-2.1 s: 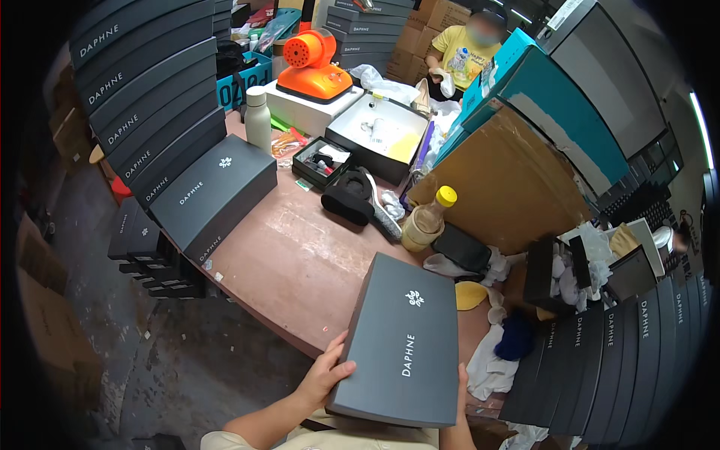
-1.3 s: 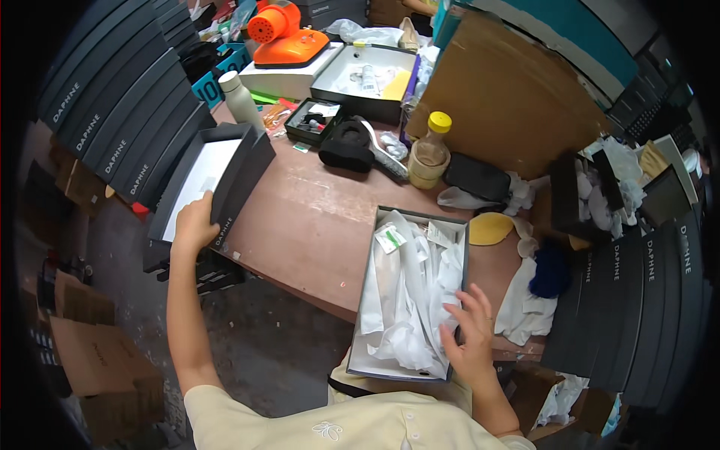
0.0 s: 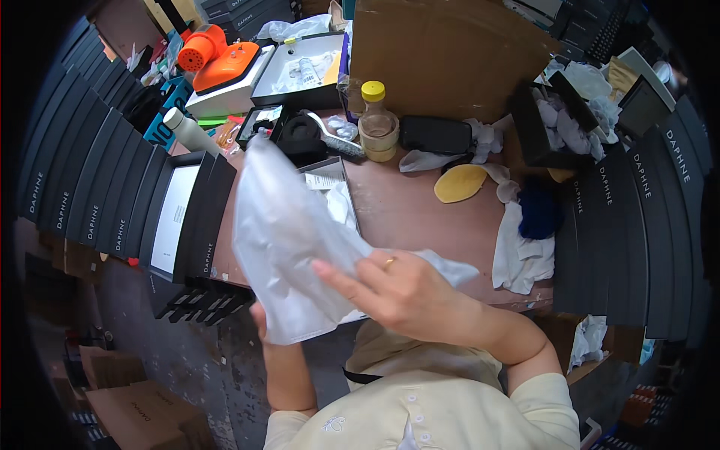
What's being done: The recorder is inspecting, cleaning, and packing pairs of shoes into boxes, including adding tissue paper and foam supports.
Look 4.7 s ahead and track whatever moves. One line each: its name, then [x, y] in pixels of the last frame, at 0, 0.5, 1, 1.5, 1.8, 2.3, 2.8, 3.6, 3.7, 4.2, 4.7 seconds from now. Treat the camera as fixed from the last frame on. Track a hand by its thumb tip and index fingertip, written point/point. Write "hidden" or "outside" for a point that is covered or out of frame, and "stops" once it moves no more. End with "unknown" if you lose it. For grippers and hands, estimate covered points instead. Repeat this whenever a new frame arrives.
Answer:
white fabric dust bag: [304, 247] [368, 262] [366, 287] [374, 301] [353, 293] [240, 249] [284, 252] [271, 213] stops
white fabric dust bag: [335, 205] [335, 205] [335, 205] [335, 205] [335, 205] [335, 205] [335, 205] [327, 237] [321, 229] [298, 275] [371, 328]
glittery gold high-heeled shoe: hidden hidden hidden hidden hidden [451, 290] [454, 237] stops
glittery gold high-heeled shoe: hidden hidden hidden hidden hidden hidden hidden hidden hidden [353, 211] [406, 347]
crumpled white tissue wad: hidden hidden hidden hidden hidden [416, 274] [443, 218] stops
left hand: [253, 304]/[268, 243] [257, 250]/[282, 216] [265, 261]/[295, 235] [286, 322]/[305, 280] [242, 311]/[257, 285] [133, 263]/[128, 244] [345, 311]/[342, 307] [314, 287]/[313, 265] [299, 274]/[298, 249] [269, 334]/[232, 283] [248, 285]/[265, 251]
right hand: [370, 299]/[332, 271] [493, 290]/[507, 257] [468, 370]/[453, 363] [432, 315]/[419, 295] [432, 305]/[423, 288] [501, 340]/[501, 294] [504, 278]/[514, 253] [329, 239]/[322, 216] [337, 231]/[325, 208] [366, 340]/[378, 299] [437, 375]/[440, 365]

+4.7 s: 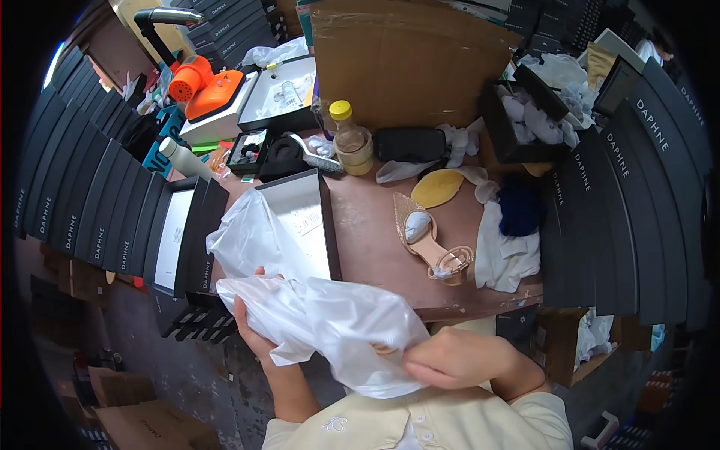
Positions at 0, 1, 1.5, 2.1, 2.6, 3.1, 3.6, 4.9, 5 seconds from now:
dark shoebox base with white interior: [295, 234] [295, 234] [295, 234] [295, 234] [294, 249] stops
white fabric dust bag: [332, 326] [320, 326] [321, 327] [252, 280] [231, 250] [259, 237] stops
glittery gold high-heeled shoe: [429, 244] [429, 244] [429, 244] [429, 244] [429, 244] [429, 244] [381, 260] [379, 272] [377, 272]
glittery gold high-heeled shoe: [380, 349] [388, 339] [421, 353] [426, 299] [534, 239] [478, 242] [463, 241] [446, 231] [446, 231]
crumpled white tissue wad: [417, 226] [417, 226] [417, 226] [417, 226] [417, 226] [417, 226] [378, 242] [406, 197] [406, 197]
crumpled white tissue wad: hidden hidden hidden [382, 288] [516, 211] [467, 221] [449, 221] stops
left hand: [234, 297]/[249, 267] [241, 311]/[268, 280] [279, 342]/[287, 318] [179, 306]/[185, 294] [287, 286]/[284, 278] [424, 313]/[396, 267] [410, 313]/[403, 287] [416, 298]/[400, 287] [418, 299]/[400, 285]
right hand: [412, 375]/[417, 366] [410, 343]/[412, 298] [409, 408]/[370, 367] [480, 361]/[456, 310] [533, 318]/[547, 273] [476, 290]/[489, 264] [461, 293]/[471, 262] [392, 254]/[394, 250] [402, 249]/[404, 246]

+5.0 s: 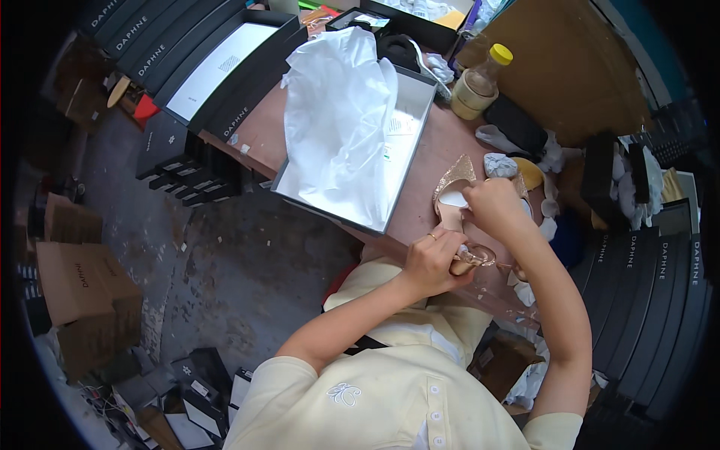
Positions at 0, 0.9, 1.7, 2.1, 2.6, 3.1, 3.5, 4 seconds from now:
glittery gold high-heeled shoe: [522, 208] [522, 208] [522, 208] [522, 208] [525, 226] [515, 239] [516, 237] [514, 232]
white foam toe insert: [452, 198] [498, 152] stops
white foam toe insert: hidden hidden hidden hidden hidden hidden [499, 226] [550, 181]
left hand: [468, 265]/[466, 242] [474, 261]/[464, 238] [460, 282]/[452, 256] [456, 288]/[442, 257] [515, 287]/[525, 262] [506, 298]/[517, 271] [509, 299]/[520, 270] [517, 304]/[521, 276]
right hand: [472, 208]/[474, 206] [463, 215]/[465, 202] [410, 211]/[434, 207] [517, 258]/[514, 228] [529, 225]/[537, 213] [502, 234]/[503, 232] [519, 238]/[521, 239] [478, 235]/[490, 229]

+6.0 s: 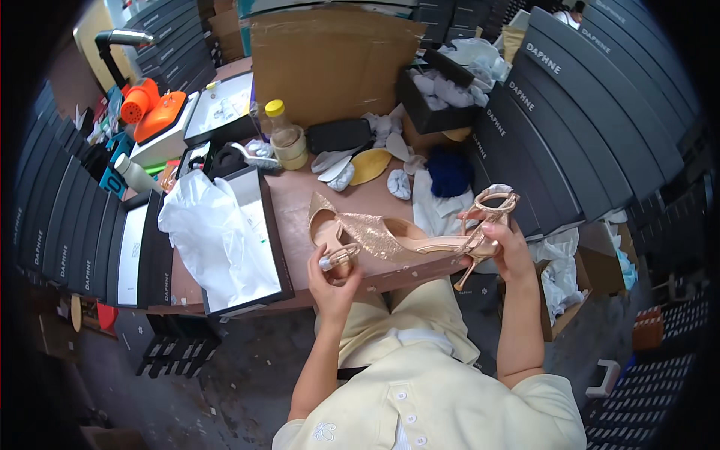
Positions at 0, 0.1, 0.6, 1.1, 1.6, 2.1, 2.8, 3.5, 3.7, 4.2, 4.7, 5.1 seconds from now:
glittery gold high-heeled shoe: [328, 236] [327, 236] [325, 250] [296, 260] [313, 252] [332, 242] [332, 227] [342, 259] [344, 259] [344, 253] [346, 258] [359, 251]
glittery gold high-heeled shoe: [422, 238] [425, 242] [429, 246] [443, 221] [425, 220] [427, 196] [413, 203] [406, 249] [403, 251] [402, 242] stops
left hand: [362, 270]/[324, 246] [355, 262]/[334, 245] [338, 284]/[311, 255] [280, 324]/[296, 273] [365, 312]/[312, 284] [373, 304]/[328, 273] [272, 289]/[299, 250] [349, 331]/[354, 267] [354, 327]/[360, 272] [378, 316]/[344, 227] [392, 302]/[364, 282] [392, 281]/[398, 266]
right hand: [485, 227]/[469, 215] [495, 234]/[475, 217] [493, 246]/[474, 218] [491, 260]/[453, 242] [415, 306]/[451, 236] [465, 261]/[472, 220] [482, 235]/[432, 231] [424, 273]/[422, 226] [421, 279]/[418, 232] [421, 309]/[443, 216] [423, 308]/[443, 222] [438, 284]/[461, 219]

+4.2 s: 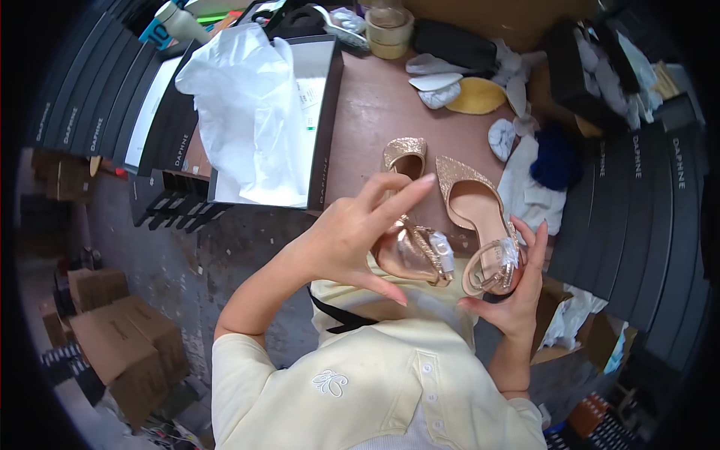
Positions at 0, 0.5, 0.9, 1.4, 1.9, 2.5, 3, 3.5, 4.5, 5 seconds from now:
glittery gold high-heeled shoe: [407, 208] [406, 209] [426, 209] [435, 199] [416, 184] [353, 241] [328, 221] [326, 222] [323, 242] [342, 248]
glittery gold high-heeled shoe: [481, 223] [480, 222] [488, 222] [499, 229] [512, 228] [468, 180] stops
black polishing sponge: [298, 30] [298, 30] [298, 30] [298, 30] [298, 30] [298, 30] [299, 33] [308, 29] [371, 251] [425, 247]
left hand: [407, 300]/[425, 174] [432, 290]/[411, 247] [446, 267]/[460, 249] [469, 261]/[474, 212] [446, 230]/[453, 206] [380, 288]/[377, 270] [337, 245]/[332, 233] [338, 256]/[329, 243] [367, 284]/[348, 274] [384, 289]/[368, 275]
right hand: [455, 306]/[541, 221] [458, 305]/[534, 223] [491, 297]/[549, 227] [497, 294]/[548, 227] [495, 265]/[532, 227] [505, 111]/[498, 66] [304, 46]/[309, 32] [314, 27]/[297, 18] [397, 281]/[341, 254] [445, 280]/[396, 249]

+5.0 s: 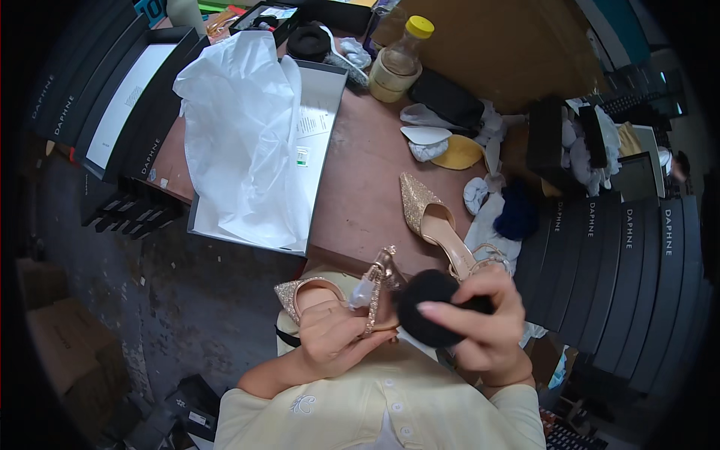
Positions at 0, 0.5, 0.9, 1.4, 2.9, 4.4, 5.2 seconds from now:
glittery gold high-heeled shoe: [343, 298] [352, 293] [375, 312] [376, 313] [475, 263] [388, 212] [386, 206]
glittery gold high-heeled shoe: [441, 231] [441, 231] [441, 231] [441, 231] [441, 231] [441, 231] [474, 210]
black polishing sponge: [439, 307] [438, 318] [446, 266] [462, 278] [554, 333] [340, 22] [340, 22]
left hand: [383, 335]/[372, 324] [393, 331]/[381, 321] [396, 342]/[391, 331] [402, 349]/[389, 336] [462, 333]/[463, 309] [385, 240]/[359, 206] [392, 252]/[402, 218]
right hand: [451, 331]/[422, 311] [432, 333]/[415, 315] [443, 284]/[430, 256] [446, 279]/[455, 256] [585, 354]/[545, 247] [399, 129]/[396, 102] [475, 241]/[452, 229]

